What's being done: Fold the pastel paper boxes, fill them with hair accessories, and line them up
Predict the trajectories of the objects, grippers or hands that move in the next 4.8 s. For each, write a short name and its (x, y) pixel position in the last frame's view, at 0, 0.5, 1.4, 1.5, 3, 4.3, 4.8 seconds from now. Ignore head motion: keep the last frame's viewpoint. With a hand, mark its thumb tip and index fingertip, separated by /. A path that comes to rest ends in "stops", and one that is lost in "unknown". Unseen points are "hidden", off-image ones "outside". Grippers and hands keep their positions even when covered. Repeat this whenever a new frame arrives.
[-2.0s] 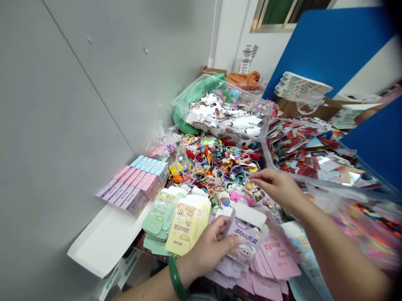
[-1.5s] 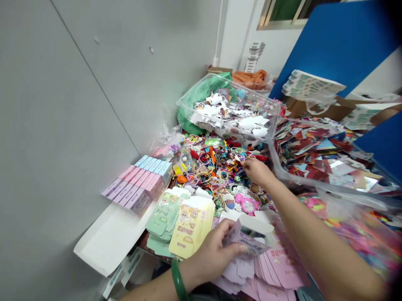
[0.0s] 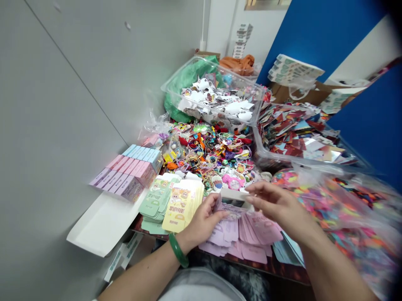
purple paper box: (231, 206) (229, 207) (228, 205) (229, 206) (136, 187) stops
pink round toy: (233, 181) (233, 181) (233, 181) (233, 181) (233, 181) hidden (243, 152)
left hand: (229, 213)/(228, 198) (228, 203)/(233, 196) (230, 212)/(231, 209) (229, 213)/(231, 211) (137, 203)/(131, 190) (158, 103)/(154, 98) (156, 98)/(154, 97)
right hand: (245, 197)/(245, 194) (235, 202)/(234, 200) (242, 215)/(236, 211) (243, 217)/(235, 211) (247, 192)/(241, 188) unknown

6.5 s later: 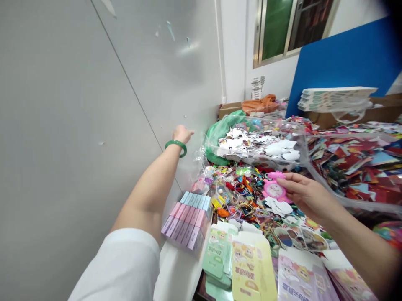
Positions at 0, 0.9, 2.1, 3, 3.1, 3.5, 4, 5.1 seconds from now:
pink round toy: (274, 189) (276, 193) (263, 181) (189, 183) (189, 183) (189, 183) hidden hidden
clear plastic bag with small packets: (197, 165) (194, 124) (203, 160) (188, 156) (186, 155) (193, 162) (187, 137) (187, 134)
left hand: (193, 131)/(190, 133) (150, 71)/(166, 81) (197, 123)/(197, 132) (172, 119)/(177, 126) (167, 117)/(174, 124) (197, 129)/(196, 127) (176, 116)/(182, 116) (176, 112)/(182, 113)
right hand: (277, 181)/(276, 179) (279, 186)/(283, 188) (259, 170)/(257, 171) (190, 154)/(196, 155) (191, 150)/(197, 151) (193, 151)/(196, 152) (206, 136)/(202, 136) (215, 181)/(215, 180)

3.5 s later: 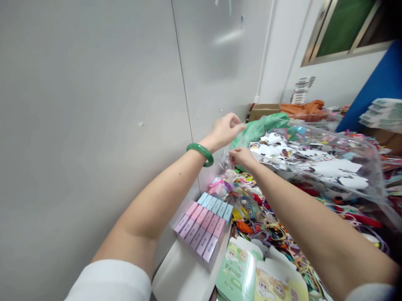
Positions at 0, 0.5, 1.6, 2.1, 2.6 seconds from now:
clear plastic bag with small packets: (224, 163) (222, 133) stops
left hand: (243, 125)/(240, 122) (217, 106)/(223, 107) (217, 101)/(221, 104) stops
right hand: (225, 149)/(226, 151) (243, 135)/(237, 135) (237, 187)/(237, 185) (249, 196)/(250, 196) (270, 204)/(272, 206)

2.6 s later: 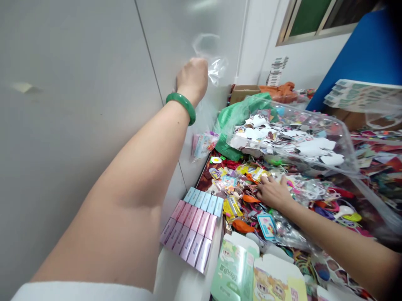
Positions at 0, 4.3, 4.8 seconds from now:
right hand: (258, 190)/(259, 191) (209, 166)/(210, 163) (206, 190)/(207, 184)

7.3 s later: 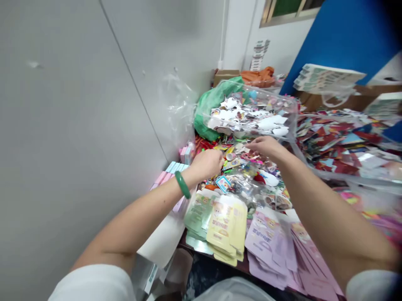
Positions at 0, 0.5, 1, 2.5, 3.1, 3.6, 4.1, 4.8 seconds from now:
yellow paper box: (221, 222) (221, 222) (221, 222) (270, 235) (283, 244) (290, 249) (281, 249) (282, 251)
left hand: (223, 161)/(222, 164) (294, 276)/(271, 225) (292, 250)/(267, 215) (280, 223)/(264, 206) (318, 287)/(320, 259) (324, 251)/(304, 228) (290, 221)/(278, 222) (320, 262)/(303, 251)
right hand: (246, 148)/(249, 153) (319, 234)/(319, 240) (337, 240)/(329, 238) (310, 232)/(297, 235) (318, 240)/(313, 245) (318, 241)/(311, 224) (303, 233)/(294, 219) (310, 237)/(303, 234)

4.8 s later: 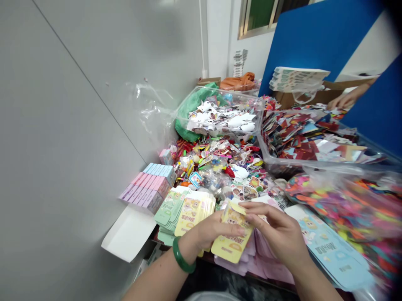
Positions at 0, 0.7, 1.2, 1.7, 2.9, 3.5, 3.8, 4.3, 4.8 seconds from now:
yellow paper box: (232, 232) (232, 231) (247, 219) (241, 207) (230, 201) (233, 202) (230, 206) (234, 218) (235, 214)
gold and blue card: hidden hidden hidden hidden hidden (286, 144) (281, 144) (264, 190) (260, 193)
left hand: (249, 234)/(247, 230) (248, 227)/(245, 221) (242, 221)/(243, 207) (243, 217)/(240, 203) (234, 207)/(231, 195) (235, 207)/(231, 196) (229, 213)/(227, 198) (233, 223)/(232, 203) (234, 217)/(234, 200)
right hand: (246, 214)/(244, 213) (242, 211)/(236, 204) (248, 184)/(249, 191) (271, 144)/(276, 145) (241, 174)/(245, 179) (281, 143)/(283, 146) (299, 139)/(307, 145) (281, 187)/(286, 195) (277, 192)/(278, 195)

